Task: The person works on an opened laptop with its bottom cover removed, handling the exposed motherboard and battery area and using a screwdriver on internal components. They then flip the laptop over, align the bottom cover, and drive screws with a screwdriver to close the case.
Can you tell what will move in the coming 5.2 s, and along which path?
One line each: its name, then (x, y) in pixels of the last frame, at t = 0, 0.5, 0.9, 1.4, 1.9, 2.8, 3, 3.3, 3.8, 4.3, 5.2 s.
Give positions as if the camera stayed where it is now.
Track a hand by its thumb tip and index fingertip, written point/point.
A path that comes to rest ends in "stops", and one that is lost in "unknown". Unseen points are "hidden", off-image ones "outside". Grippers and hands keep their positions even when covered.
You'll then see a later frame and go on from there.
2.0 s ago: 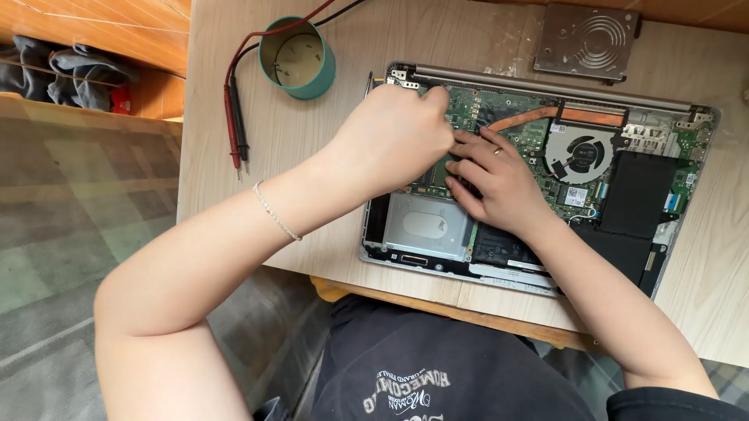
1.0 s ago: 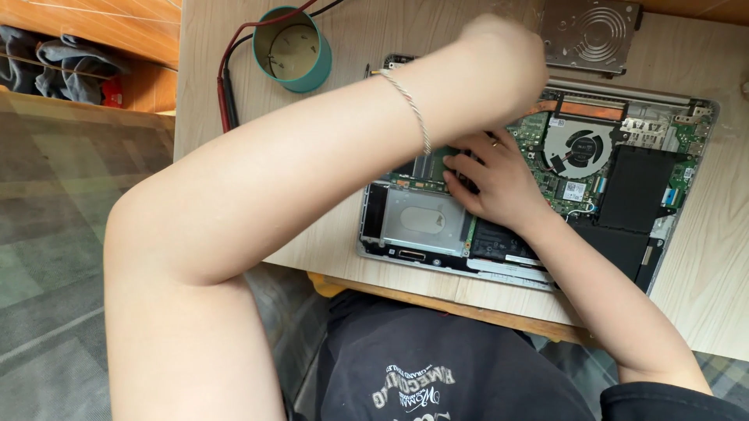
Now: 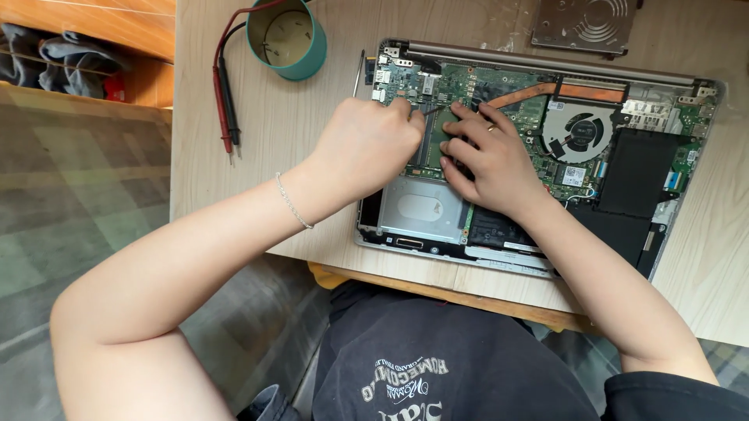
yellow and blue screwdriver: (426, 113) hidden hidden hidden hidden hidden (435, 128) (419, 132) (395, 174) hidden hidden
left hand: (402, 135)/(399, 129) (451, 80)/(454, 68) (470, 122)/(469, 121) (397, 134)/(400, 131) (419, 116)/(412, 114) (472, 146)/(469, 121) (425, 152)/(424, 134) (396, 167)/(406, 133) (375, 190)/(376, 189) (399, 168)/(394, 169) (422, 177)/(419, 171)
right hand: (445, 162)/(448, 151) (445, 163)/(446, 150) (451, 169)/(447, 144) (441, 158)/(449, 123) (441, 158)/(450, 124) (450, 159)/(452, 124) (445, 151)/(449, 121) (442, 157)/(449, 126) (445, 160)/(453, 130) (443, 163)/(452, 125) (443, 161)/(451, 121)

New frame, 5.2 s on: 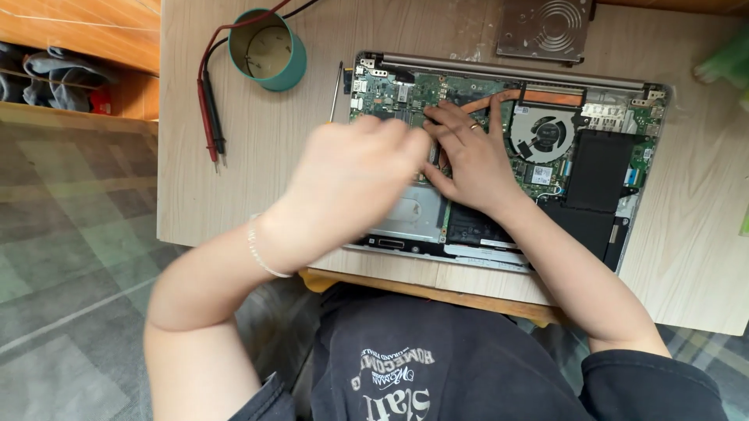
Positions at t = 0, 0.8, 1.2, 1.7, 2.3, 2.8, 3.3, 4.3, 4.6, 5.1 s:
yellow and blue screwdriver: hidden (411, 141) (411, 133) (410, 139) (293, 122) (311, 125) (322, 106) (318, 120) (352, 133) (357, 83)
yellow and red screwdriver: (331, 118) (331, 118) (331, 118) (331, 118) (331, 118) (312, 141) (312, 80) (302, 112) stops
dark blue RAM module: (348, 82) (348, 82) (348, 82) (348, 82) (348, 82) (348, 82) (348, 82) (329, 104) (385, 174) (444, 102)
left hand: (402, 177)/(399, 171) (407, 185)/(402, 135) (405, 183)/(411, 119) (406, 184)/(407, 128) (312, 134)/(295, 131) (314, 149)/(296, 149) (330, 106)/(320, 97) (336, 139)/(319, 137) (373, 159)/(368, 148) (386, 104)/(380, 78)
right hand: (424, 164)/(430, 126) (419, 177)/(430, 133) (418, 182)/(435, 134) (418, 184)/(431, 117) (420, 193)/(435, 124) (429, 261)/(427, 202) (434, 260)/(439, 208) (439, 266)/(439, 205) (437, 168)/(436, 127) (457, 106)/(456, 100)

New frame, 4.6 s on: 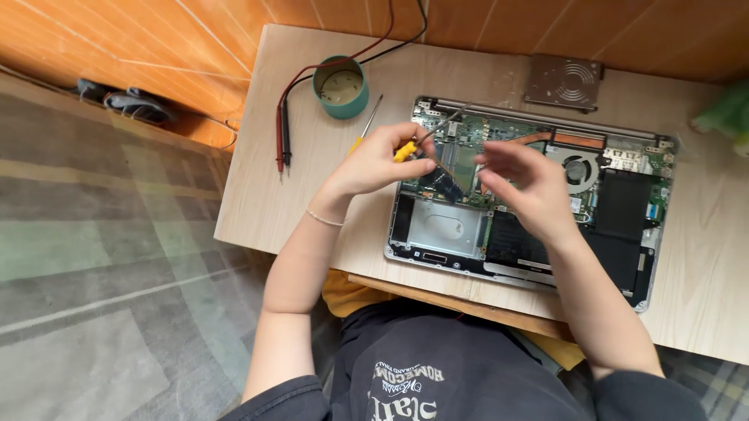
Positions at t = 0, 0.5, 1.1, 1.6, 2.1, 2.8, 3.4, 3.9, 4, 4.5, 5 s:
yellow and blue screwdriver: (415, 144) (418, 109) (402, 168) (412, 137) (412, 112) (442, 131) (441, 135) (437, 130) (438, 131) (433, 122) (412, 154)
dark blue RAM module: (440, 179) (488, 130) (473, 143) (441, 159) (447, 146) (436, 160) (441, 153) stops
left hand: (432, 165)/(426, 158) (441, 127)/(436, 108) (405, 181)/(412, 154) (429, 150)/(423, 140) (436, 127)/(425, 126) (448, 139)/(437, 132) (442, 143)/(440, 132) (439, 140)/(433, 130) (441, 141)/(435, 130) (435, 134)/(433, 120) (404, 166)/(409, 151)
right hand: (484, 177)/(484, 146) (499, 134)/(498, 130) (478, 153)/(483, 135) (452, 173)/(454, 141) (452, 168)/(453, 158) (434, 201)/(425, 180) (434, 202)/(423, 174) stops

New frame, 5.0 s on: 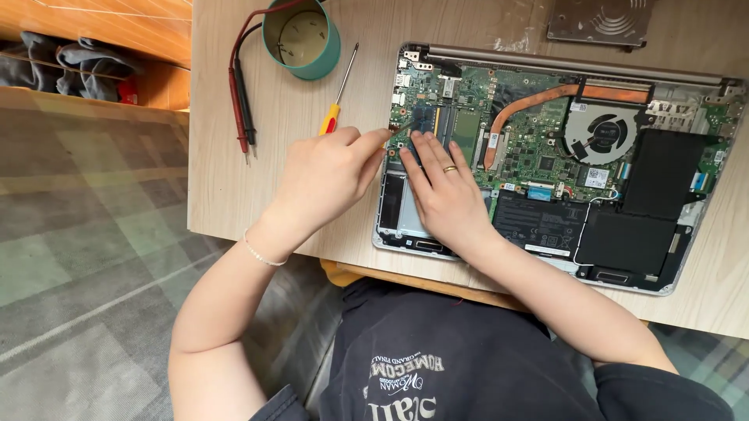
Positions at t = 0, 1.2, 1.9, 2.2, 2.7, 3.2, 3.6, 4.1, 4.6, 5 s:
yellow and blue screwdriver: (389, 137) (405, 121) hidden hidden hidden (350, 154) (392, 136) (410, 159) (335, 125) (357, 121)
left hand: (380, 153)/(385, 133) (402, 139)/(403, 126) (377, 161)/(372, 162) (443, 140)/(448, 126) (483, 124)/(484, 108) (357, 172)/(343, 162) (399, 140)/(391, 124) (409, 164)/(399, 151) (347, 138)/(336, 124) (353, 144)/(349, 121)
right hand: (417, 183)/(406, 149) (432, 165)/(417, 140) (436, 155)/(405, 137) (438, 159)/(428, 141) (430, 149)/(417, 129) (431, 155)/(410, 137) (433, 154)/(424, 141) (433, 158)/(423, 140) (490, 217)/(492, 165) (682, 245)/(695, 229)

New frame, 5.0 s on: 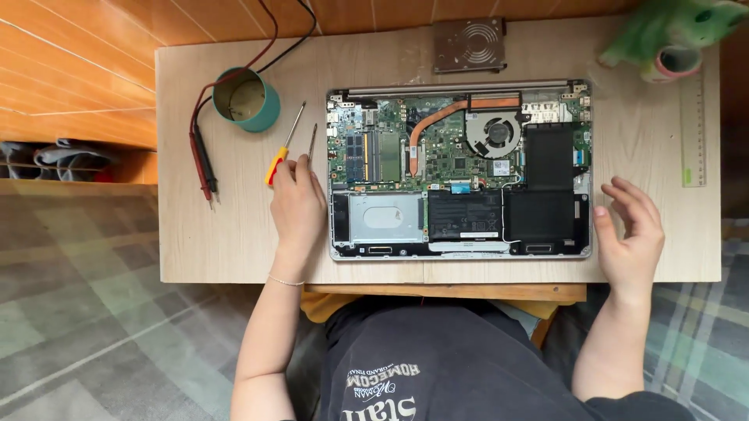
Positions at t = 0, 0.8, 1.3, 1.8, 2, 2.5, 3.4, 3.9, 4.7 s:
opened silver laptop: (459, 171) (459, 171) (459, 171) (477, 174) (475, 171) (466, 157) stops
yellow and blue screwdriver: (310, 154) (327, 188) (327, 188) (327, 188) (327, 188) (327, 188) (324, 184) (323, 206) (485, 186)
left hand: (311, 175)/(304, 156) (356, 207)/(330, 183) (361, 220)/(341, 204) (361, 216)/(343, 199) (360, 213)/(347, 211) (342, 208)/(335, 207) (327, 191)/(322, 181) (325, 215)/(317, 193) (479, 200)/(484, 188)
right hand: (599, 207)/(604, 191) (570, 215)/(601, 194) (564, 237)/(590, 219) (571, 232)/(595, 211) (568, 227)/(592, 205) (589, 199)/(608, 174) (566, 177)/(548, 164) (572, 147)/(562, 138) (542, 163)/(541, 145)

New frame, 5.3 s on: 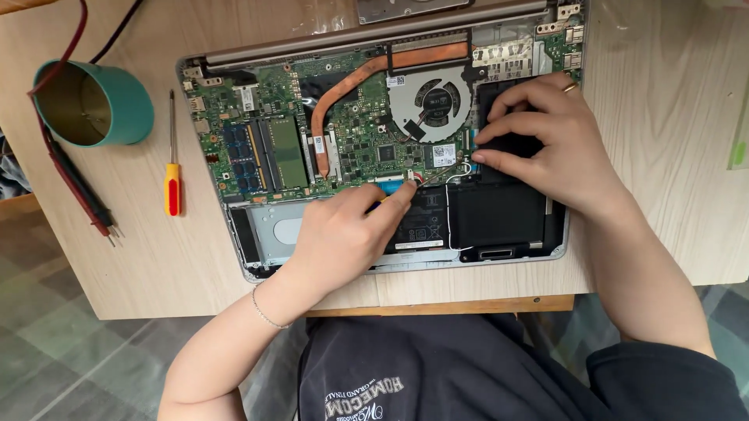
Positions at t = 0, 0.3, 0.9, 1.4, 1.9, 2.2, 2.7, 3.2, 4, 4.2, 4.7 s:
yellow and blue screwdriver: (404, 189) (405, 186) (411, 183) (371, 198) (351, 208) (341, 213) (393, 218) (455, 221) (469, 185) (482, 159) (499, 140)
left hand: (400, 208)/(411, 183) (396, 206)/(415, 174) (410, 202)/(416, 177) (374, 214)/(372, 190) (354, 230)/(349, 201) (342, 232)/(338, 207) (396, 246)/(398, 218) (458, 247)/(468, 220) (482, 202)/(490, 181) (500, 171)/(505, 155) (511, 158)/(521, 140)
right hand: (479, 161)/(484, 139) (479, 162)/(484, 140) (476, 159)/(480, 143) (515, 154)/(471, 145) (509, 151)/(470, 143) (518, 151)/(473, 144) (660, 131)/(636, 107) (604, 164)/(577, 136) (592, 123)/(583, 112) (595, 124)/(587, 111) (587, 124)/(578, 113)

